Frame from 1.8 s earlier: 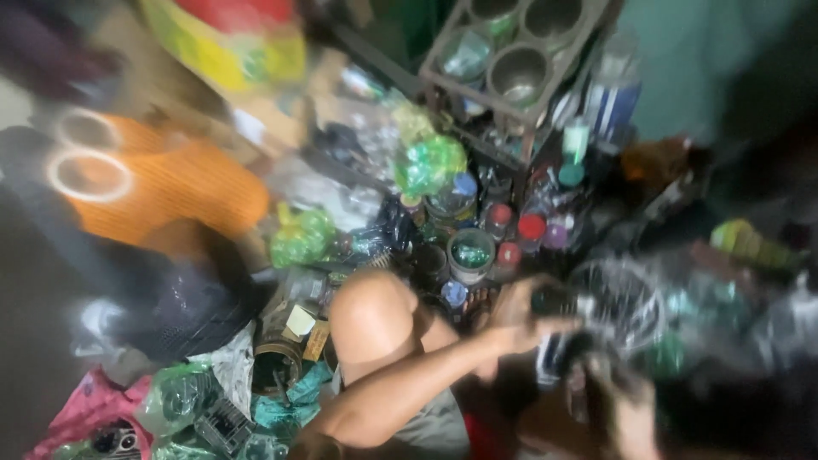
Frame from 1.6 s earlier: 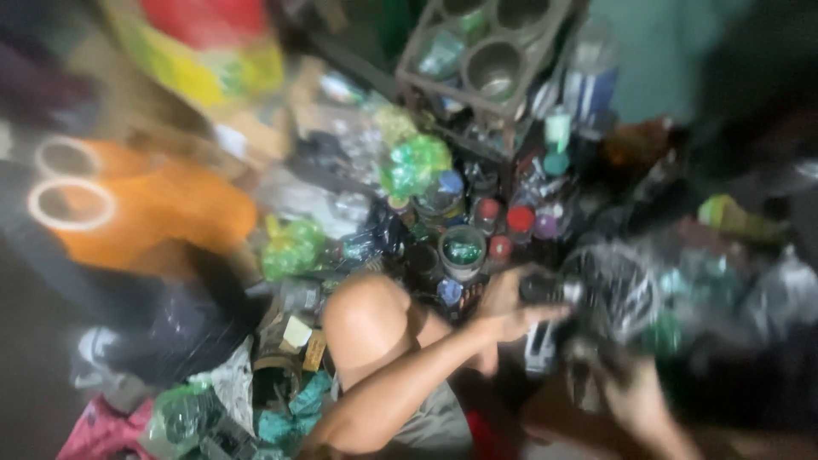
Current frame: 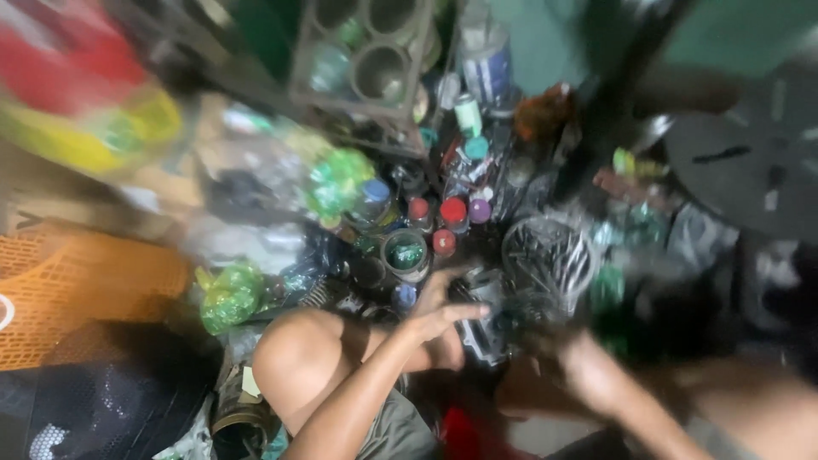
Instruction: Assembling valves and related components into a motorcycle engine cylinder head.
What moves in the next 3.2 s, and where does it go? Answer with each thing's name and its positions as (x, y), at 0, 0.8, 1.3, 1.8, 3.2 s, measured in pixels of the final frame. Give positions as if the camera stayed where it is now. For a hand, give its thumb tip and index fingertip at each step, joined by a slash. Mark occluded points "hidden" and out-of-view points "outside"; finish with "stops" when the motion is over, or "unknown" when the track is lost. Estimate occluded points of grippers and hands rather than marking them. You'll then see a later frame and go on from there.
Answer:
finned metal cylinder head: (481, 316) (478, 313) (482, 315) (483, 325) (498, 326)
left hand: (485, 308)/(475, 266) (485, 318)/(465, 270) (478, 315)/(458, 272) (478, 318)/(462, 277) (497, 310)/(486, 279)
right hand: (539, 358)/(522, 352) (531, 360)/(516, 351) (513, 340)/(513, 359) (525, 346)/(507, 340) (534, 348)/(525, 338)

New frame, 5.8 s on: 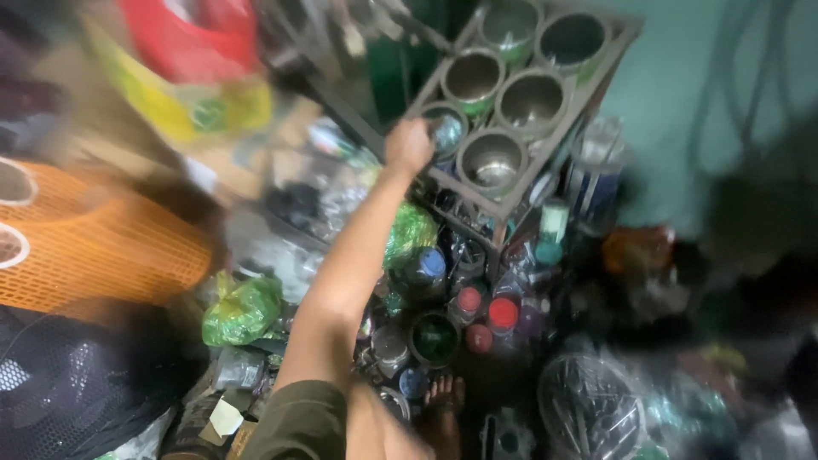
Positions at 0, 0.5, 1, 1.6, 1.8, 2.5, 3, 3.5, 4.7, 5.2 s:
finned metal cylinder head: (509, 437) (509, 437) (509, 437) (509, 437) (509, 437) (509, 437) (509, 437) (509, 437) (511, 458) outside
small green plastic parts packet: hidden hidden hidden (459, 164) (551, 361) outside outside outside hidden hidden
left hand: (433, 141)/(430, 138) (455, 143)/(443, 131) (442, 140)/(436, 128) (439, 155)/(439, 159) (546, 332)/(526, 332) outside outside outside (533, 443)/(513, 428) outside/(527, 443)

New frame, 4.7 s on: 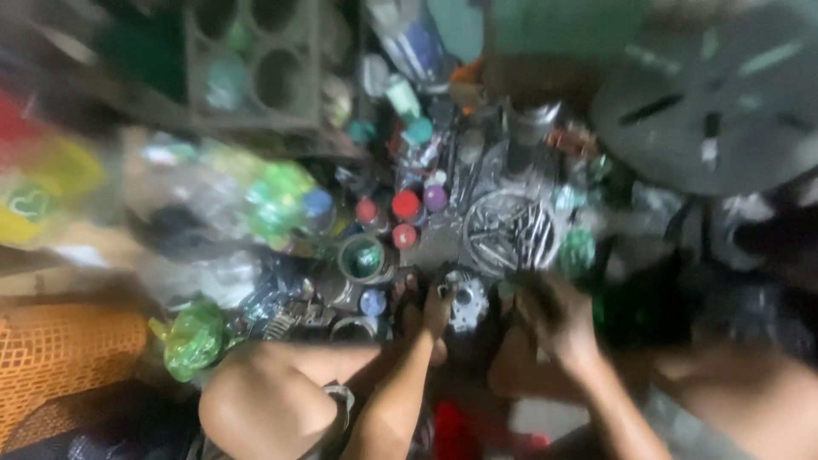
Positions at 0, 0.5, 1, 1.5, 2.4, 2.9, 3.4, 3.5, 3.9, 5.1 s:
finned metal cylinder head: (464, 302) (478, 301) (436, 294) (408, 358) (416, 370) (415, 346) (404, 349) (405, 349) (403, 357) (402, 364)
small green plastic parts packet: hidden hidden (447, 371) (409, 413) (448, 404) (421, 399) (396, 409) (392, 414) (407, 405) (431, 408)
left hand: (461, 280)/(450, 280) (484, 313)/(463, 284) (412, 277)/(412, 259) (370, 351)/(370, 321) (389, 386)/(379, 335) (384, 353)/(360, 315) (369, 340)/(388, 329) (369, 342)/(387, 326) (369, 364)/(361, 322) (373, 393)/(355, 338)
right hand: (520, 290)/(517, 278) (506, 290)/(507, 283) (467, 367)/(466, 361) (427, 410)/(418, 393) (450, 399)/(447, 388) (422, 393)/(424, 386) (412, 403)/(403, 385) (405, 409)/(397, 398) (425, 402)/(416, 377) (431, 409)/(424, 382)

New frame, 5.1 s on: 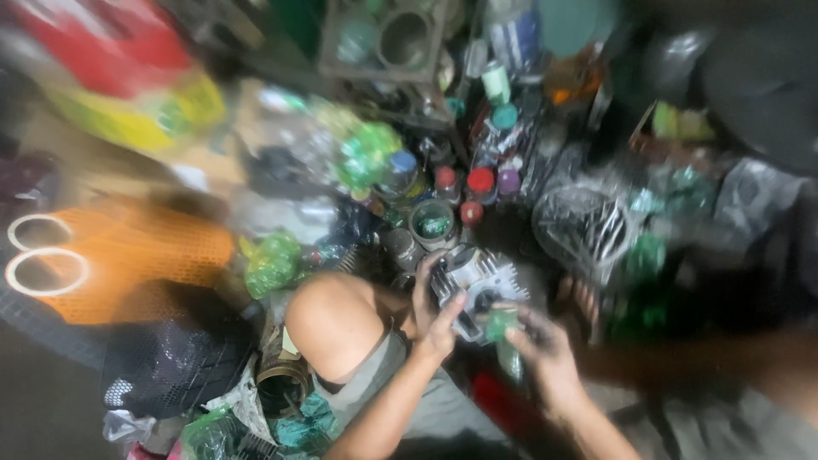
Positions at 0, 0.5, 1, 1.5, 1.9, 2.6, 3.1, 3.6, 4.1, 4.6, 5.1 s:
finned metal cylinder head: (478, 293) (479, 294) (478, 292) (477, 290) (476, 289) (463, 285) (466, 284) (460, 277) (475, 284) (518, 261) (529, 282)
small green plastic parts packet: (502, 332) (503, 340) (500, 335) (488, 311) (486, 303) (495, 297) (500, 304) (516, 313) (515, 314) (571, 254) (562, 278)
left hand: (462, 294)/(447, 254) (467, 295)/(447, 256) (461, 293)/(443, 254) (452, 275)/(443, 255) (452, 271)/(446, 256) (466, 285)/(433, 257) (461, 291)/(429, 258) (440, 274)/(409, 259) (469, 285)/(438, 254) (505, 221)/(474, 229) (515, 281)/(510, 280)
right hand: (503, 330)/(497, 311) (528, 342)/(506, 324) (523, 339)/(504, 318) (492, 312)/(484, 292) (490, 301)/(492, 284) (499, 308)/(505, 301) (506, 298)/(499, 297) (524, 328)/(527, 322) (523, 317)/(514, 313) (564, 276)/(582, 261) (561, 291)/(567, 271)

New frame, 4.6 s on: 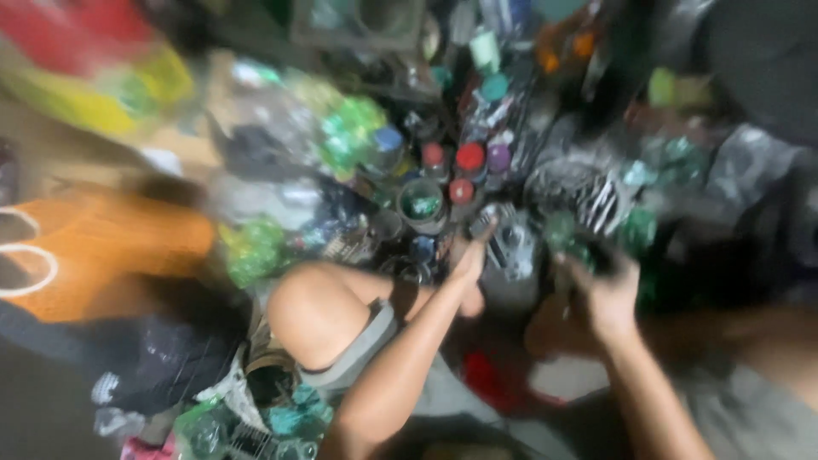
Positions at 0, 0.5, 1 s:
finned metal cylinder head: (506, 243) (519, 261) (557, 227)
small green plastic parts packet: (561, 235) (552, 262) (573, 256)
left hand: (492, 203)/(460, 211) (504, 260)/(499, 260) (578, 243)/(561, 207)
right hand: (554, 259)/(572, 241) (551, 275)/(557, 254) (563, 264)/(569, 246)

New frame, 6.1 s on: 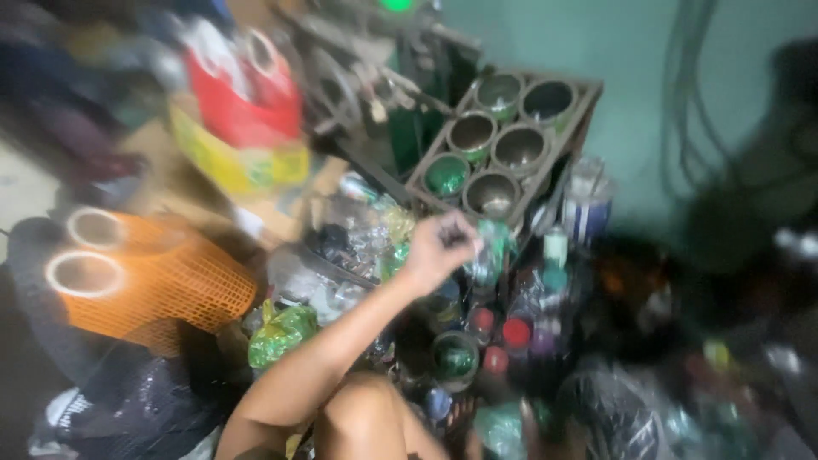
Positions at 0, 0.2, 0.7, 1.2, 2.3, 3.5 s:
shiny green and clear plastic packet: (492, 250) (557, 340) (604, 437) (587, 441) (530, 402) outside
pale green plastic bag: (502, 429) (500, 456) outside outside hidden hidden
left hand: (484, 246)/(477, 242) (522, 349)/(524, 357) (567, 443)/outside outside (541, 395)/(536, 389) outside
right hand: (526, 411)/(539, 405) (541, 430)/(573, 426) outside outside outside outside/(564, 454)

